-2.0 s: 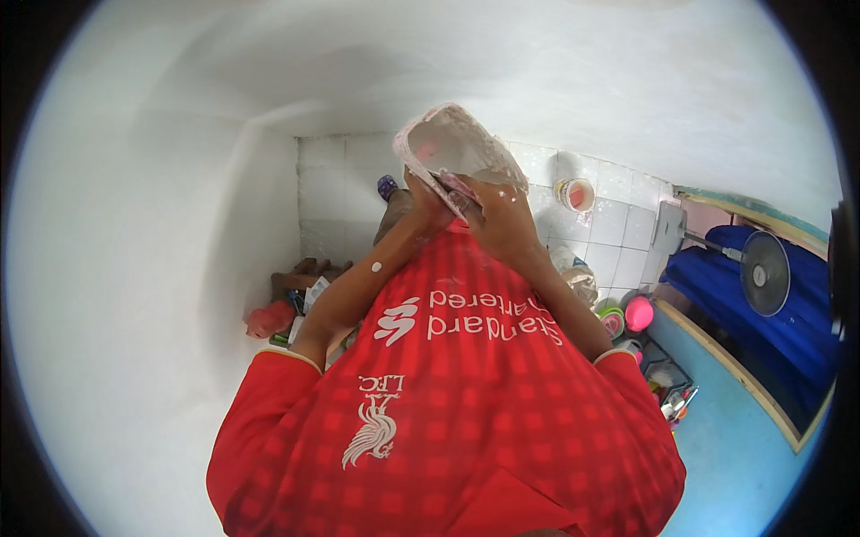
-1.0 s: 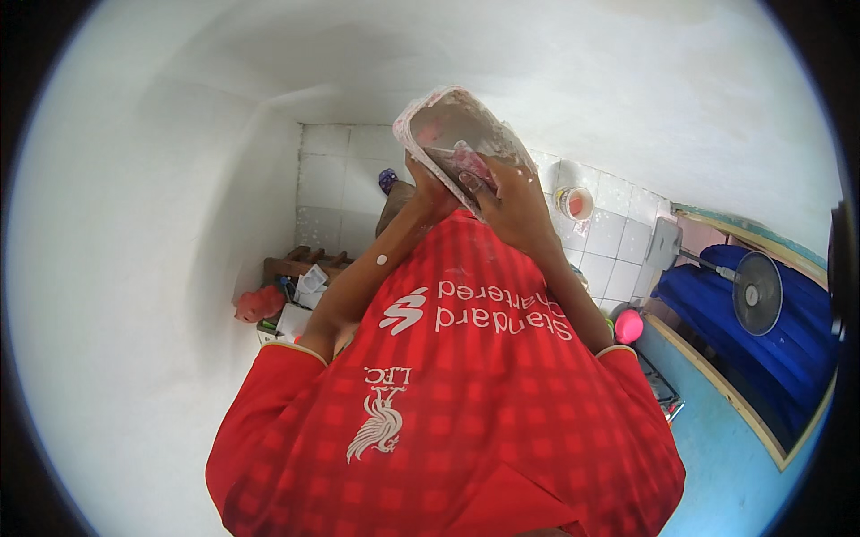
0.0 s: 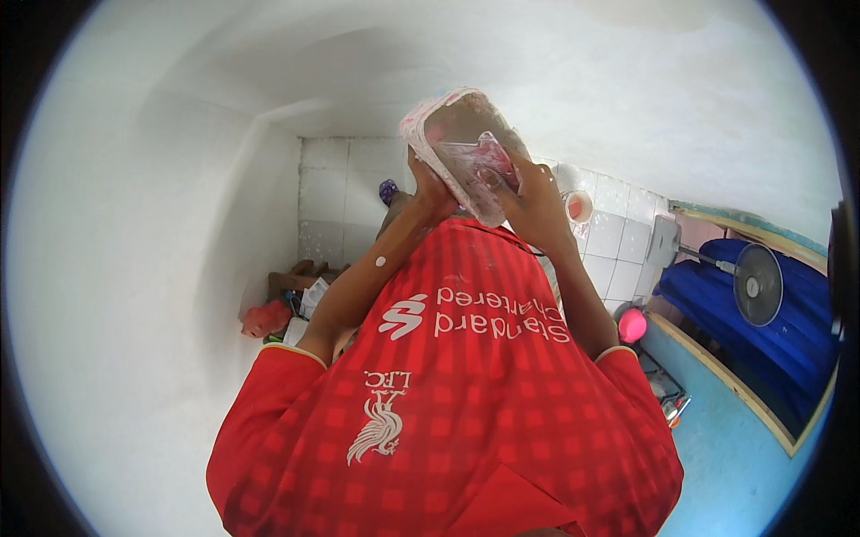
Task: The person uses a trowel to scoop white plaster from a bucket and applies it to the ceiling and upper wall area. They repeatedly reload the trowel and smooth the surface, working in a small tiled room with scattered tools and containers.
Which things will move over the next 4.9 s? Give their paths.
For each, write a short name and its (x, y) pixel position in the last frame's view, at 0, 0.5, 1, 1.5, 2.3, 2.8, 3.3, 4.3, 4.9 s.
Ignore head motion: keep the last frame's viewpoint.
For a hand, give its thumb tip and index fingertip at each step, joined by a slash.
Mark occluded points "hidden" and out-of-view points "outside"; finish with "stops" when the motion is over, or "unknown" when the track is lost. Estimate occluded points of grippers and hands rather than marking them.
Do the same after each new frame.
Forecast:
rectangular plastic plaster tub: (462, 145) (474, 181) (494, 183) (502, 179) (503, 184) (506, 169) (488, 169) (514, 168) (551, 173)
pink plaster scraper: (477, 161) (537, 153) (627, 98) hidden hidden outside (615, 94) hidden (722, 70)
left hand: (425, 142)/(465, 116) (463, 173)/(484, 144) (487, 169)/(514, 162) (498, 173)/(521, 165) (490, 160)/(518, 164) (495, 132)/(529, 146) (484, 141)/(514, 149) (516, 171)/(535, 167) (535, 144)/(562, 157)
right hand: (484, 178)/(486, 137) (562, 148)/(551, 133) (635, 120)/(637, 104) unknown

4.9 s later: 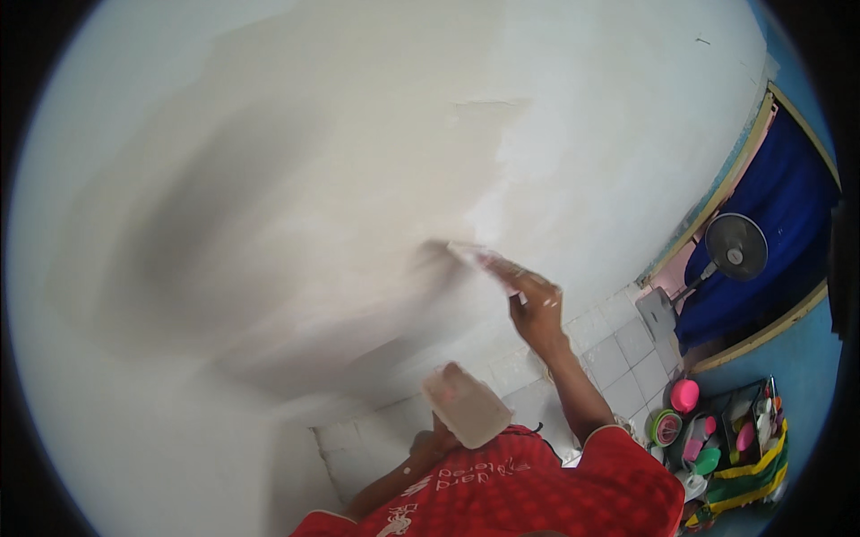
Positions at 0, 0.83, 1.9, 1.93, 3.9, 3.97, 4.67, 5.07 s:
rectangular plastic plaster tub: (466, 405) (420, 421) (389, 450) (388, 450) (380, 451) (379, 450) (370, 445) (359, 458)
pink plaster scraper: (481, 262) (464, 222) (525, 212) (533, 204) (382, 456) (379, 457) (363, 462) (358, 452)
left hand: (443, 395)/(468, 388) (400, 406)/(426, 402) (378, 444)/(400, 436) (380, 446)/(401, 436) (370, 457)/(384, 438) (364, 450)/(378, 432) (343, 446)/(362, 428) (335, 450)/(349, 433)
right hand: (508, 290)/(494, 264) (482, 249)/(472, 224) (522, 243)/(530, 220) (525, 236)/(533, 212) (395, 463)/(386, 452) (392, 465)/(382, 453) (373, 468)/(362, 458) (368, 461)/(357, 449)

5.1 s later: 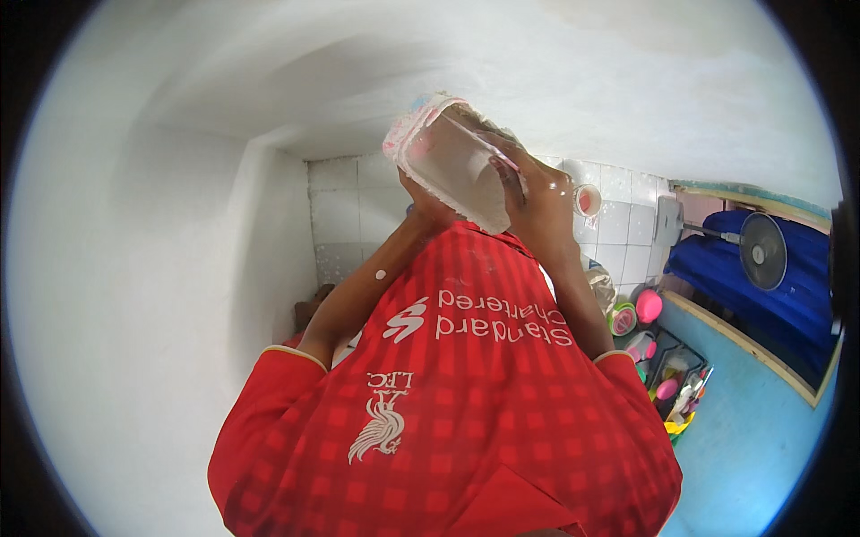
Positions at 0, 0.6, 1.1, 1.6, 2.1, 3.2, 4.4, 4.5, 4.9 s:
rectangular plastic plaster tub: (453, 161) (452, 166) (457, 168) (457, 167) (459, 164) (482, 190) (522, 140) (528, 141) (541, 152)
pink plaster scraper: (484, 145) (467, 140) (450, 190) (459, 181) (467, 194) (573, 168) (747, 97) (757, 70) (700, 35)
left hand: (413, 139)/(456, 116) (439, 151)/(455, 129) (452, 165)/(467, 149) (469, 175)/(478, 143) (448, 164)/(474, 144) (478, 181)/(501, 165) (521, 133)/(543, 136) (523, 127)/(549, 134) (532, 133)/(562, 141)
right hand: (495, 166)/(487, 139) (481, 169)/(469, 141) (474, 204)/(460, 180) (483, 201)/(465, 171) (487, 204)/(480, 178) (599, 176)/(589, 157) (743, 104)/(750, 94) (748, 82)/(758, 69) (689, 58)/(696, 28)

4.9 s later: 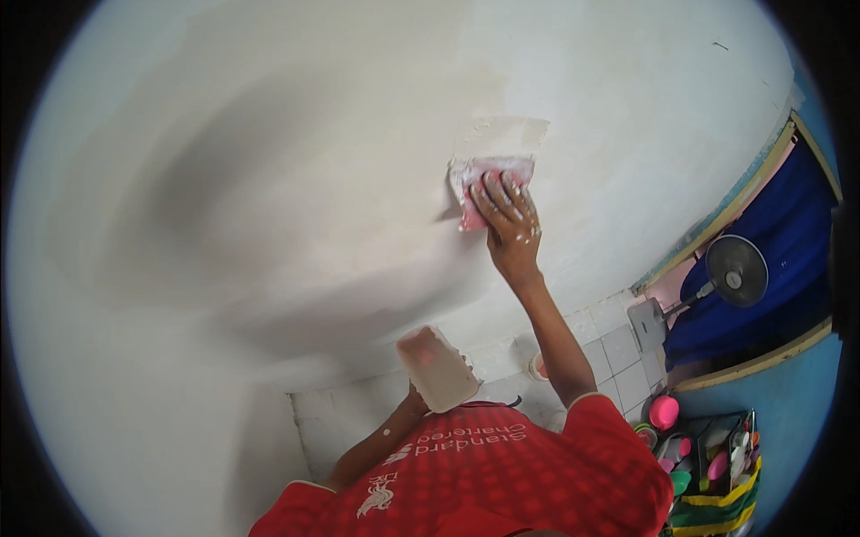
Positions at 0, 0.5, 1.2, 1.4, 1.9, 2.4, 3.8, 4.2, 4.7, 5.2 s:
rectangular plastic plaster tub: (438, 368) (449, 372) (447, 369) (447, 371) (425, 369) (407, 375) (329, 403) (315, 412) (244, 407) (214, 420)
pink plaster scraper: (488, 184) (581, 137) (528, 113) (420, 228) (437, 370) (423, 365) (322, 422) (291, 430) (234, 413) (207, 431)
left hand: (425, 354)/(454, 350) (433, 356)/(466, 352) (430, 357)/(459, 349) (426, 356)/(451, 345) (395, 362)/(426, 342) (384, 369)/(391, 345) (294, 404)/(329, 382) (287, 414)/(306, 394) (224, 402)/(235, 386) (196, 417)/(214, 399)
right hand: (495, 215)/(474, 185) (570, 169)/(574, 136) (522, 165)/(515, 124) (449, 249)/(431, 227) (454, 374)/(443, 355) (436, 376)/(425, 349) (332, 427)/(327, 403) (296, 436)/(297, 411) (241, 421)/(239, 404) (210, 437)/(209, 422)

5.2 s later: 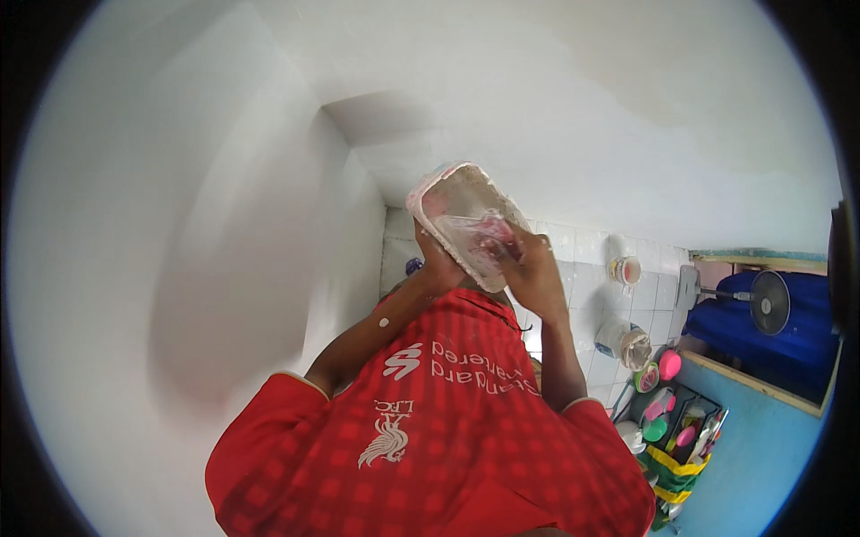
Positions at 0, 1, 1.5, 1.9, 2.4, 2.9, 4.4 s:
rectangular plastic plaster tub: (465, 222) (453, 220) (443, 208) (436, 209) (437, 212) (443, 208) (464, 232)
pink plaster scraper: (480, 236) (467, 229) (439, 224) (436, 222) (514, 190) (494, 196) (480, 149)
left hand: (428, 213)/(468, 193) (415, 201)/(456, 188) (404, 206)/(440, 188) (401, 204)/(445, 195) (421, 222)/(445, 189) (404, 192)/(430, 176) (427, 211)/(465, 204)
right hand: (490, 246)/(488, 225) (480, 237)/(479, 218) (457, 228)/(457, 206) (447, 231)/(445, 206) (527, 199)/(522, 187) (485, 197)/(474, 193) (487, 142)/(479, 143)

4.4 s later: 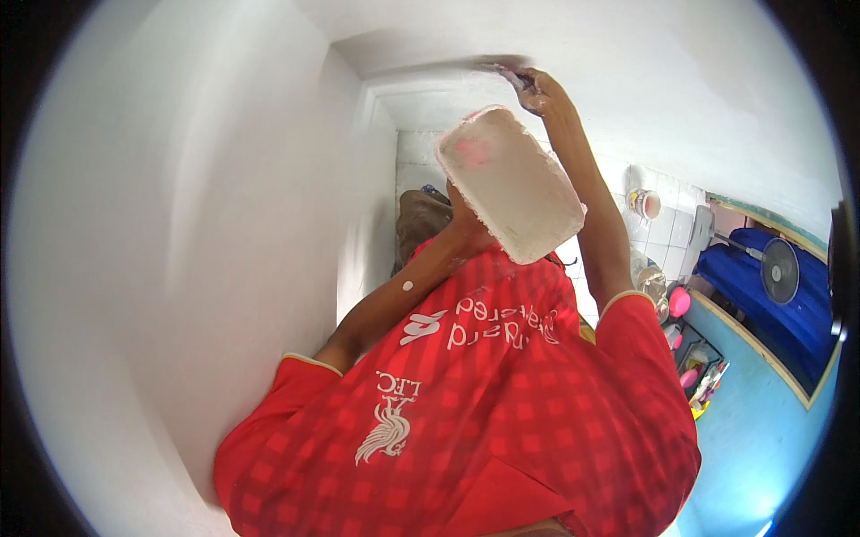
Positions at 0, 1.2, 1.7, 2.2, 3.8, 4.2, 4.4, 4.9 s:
rectangular plastic plaster tub: (511, 184) (495, 175) (487, 178) (484, 163) (483, 183) (484, 178) (482, 179) (474, 175)
pink plaster scraper: (511, 77) (510, 192) (503, 182) (501, 192) (528, 119) (501, 95) (507, 70) (564, 151)
left hand: (468, 160)/(511, 151) (451, 164)/(495, 150) (458, 166)/(488, 143) (444, 151)/(482, 133) (431, 163)/(487, 152) (431, 158)/(485, 146) stops
right hand: (520, 70)/(510, 70) (518, 208)/(523, 191) (503, 200)/(509, 184) (507, 199)/(510, 192) (537, 126)/(533, 117) (507, 97)/(499, 93) (522, 83)/(516, 76) (587, 169)/(581, 153)

